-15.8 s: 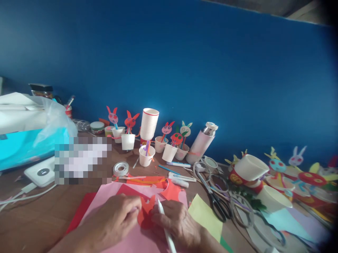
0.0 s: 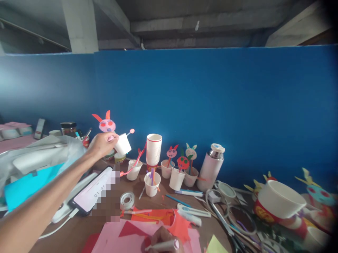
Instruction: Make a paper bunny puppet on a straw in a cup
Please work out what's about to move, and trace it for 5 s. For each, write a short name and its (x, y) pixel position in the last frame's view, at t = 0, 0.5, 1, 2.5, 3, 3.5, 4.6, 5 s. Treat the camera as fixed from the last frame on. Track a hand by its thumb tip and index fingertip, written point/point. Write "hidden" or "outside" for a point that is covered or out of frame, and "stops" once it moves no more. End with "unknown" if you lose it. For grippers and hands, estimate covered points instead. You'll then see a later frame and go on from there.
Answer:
pink-faced bunny puppet in paper cup: (118, 140) (133, 205) (149, 223) (161, 208) (159, 210) (159, 210) (158, 213) (157, 215)
pink marker cap: (110, 138) (116, 220) outside hidden hidden hidden (125, 198) hidden
left hand: (119, 139)/(119, 139) (128, 213)/(130, 217) (146, 242)/outside (138, 167)/(138, 163) unknown

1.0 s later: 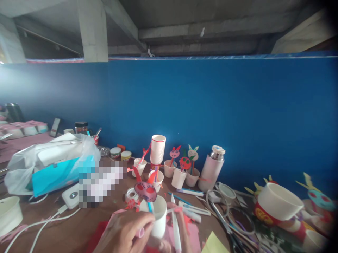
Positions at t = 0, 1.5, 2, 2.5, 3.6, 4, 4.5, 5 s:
pink-faced bunny puppet in paper cup: (153, 210) (164, 200) (162, 202) (162, 203) (161, 204) (160, 206) (157, 208) (156, 210)
pink marker cap: (140, 232) hidden hidden hidden (133, 189) hidden hidden hidden
left hand: (151, 223)/(150, 236) (143, 165)/(143, 161) unknown
right hand: (157, 242)/(166, 206) (164, 224)/(168, 206) (164, 225)/(168, 205) (164, 225)/(174, 203) (163, 225)/(170, 207) (164, 229)/(169, 209) (159, 228)/(164, 212) (161, 232)/(165, 210)

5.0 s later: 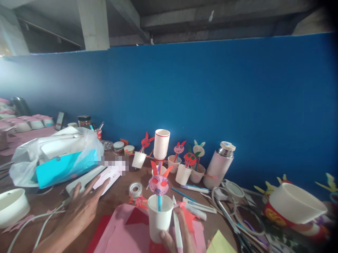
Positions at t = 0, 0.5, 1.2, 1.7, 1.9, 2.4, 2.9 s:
pink-faced bunny puppet in paper cup: (160, 207) (160, 207) (162, 207) (165, 203) (161, 207) (155, 210) (152, 207)
left hand: (87, 199)/(110, 181) (103, 202)/(115, 179) (138, 191)/(142, 192) (142, 197)/(147, 207) (151, 210)/(152, 216) (152, 210)/(160, 214) (148, 206)/(152, 218)
right hand: (165, 232)/(169, 208) (165, 230)/(172, 208) (166, 230)/(170, 209) (167, 226)/(174, 205) (163, 230)/(166, 208) (162, 233)/(167, 210) (173, 222)/(166, 206)

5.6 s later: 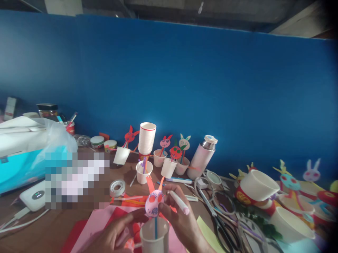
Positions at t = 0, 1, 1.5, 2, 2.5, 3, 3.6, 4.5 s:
pink-faced bunny puppet in paper cup: (155, 230) (143, 236) (141, 242) (139, 243) (141, 246) stops
white marker with pink end: (178, 202) (164, 214) (165, 216) (164, 226) (159, 236) stops
left hand: (139, 246)/(146, 211) (140, 218)/(142, 214) (141, 212)/(131, 231) (139, 212)/(131, 231) (139, 215)/(140, 234) (139, 215)/(140, 234) (140, 216)/(141, 234) (139, 218)/(141, 235)
right hand: (160, 204)/(164, 192) (149, 218)/(152, 200) (150, 213)/(153, 200) (158, 222)/(150, 213) (149, 228)/(141, 227) (148, 228)/(140, 227) (147, 232)/(139, 229) (151, 228)/(140, 225)

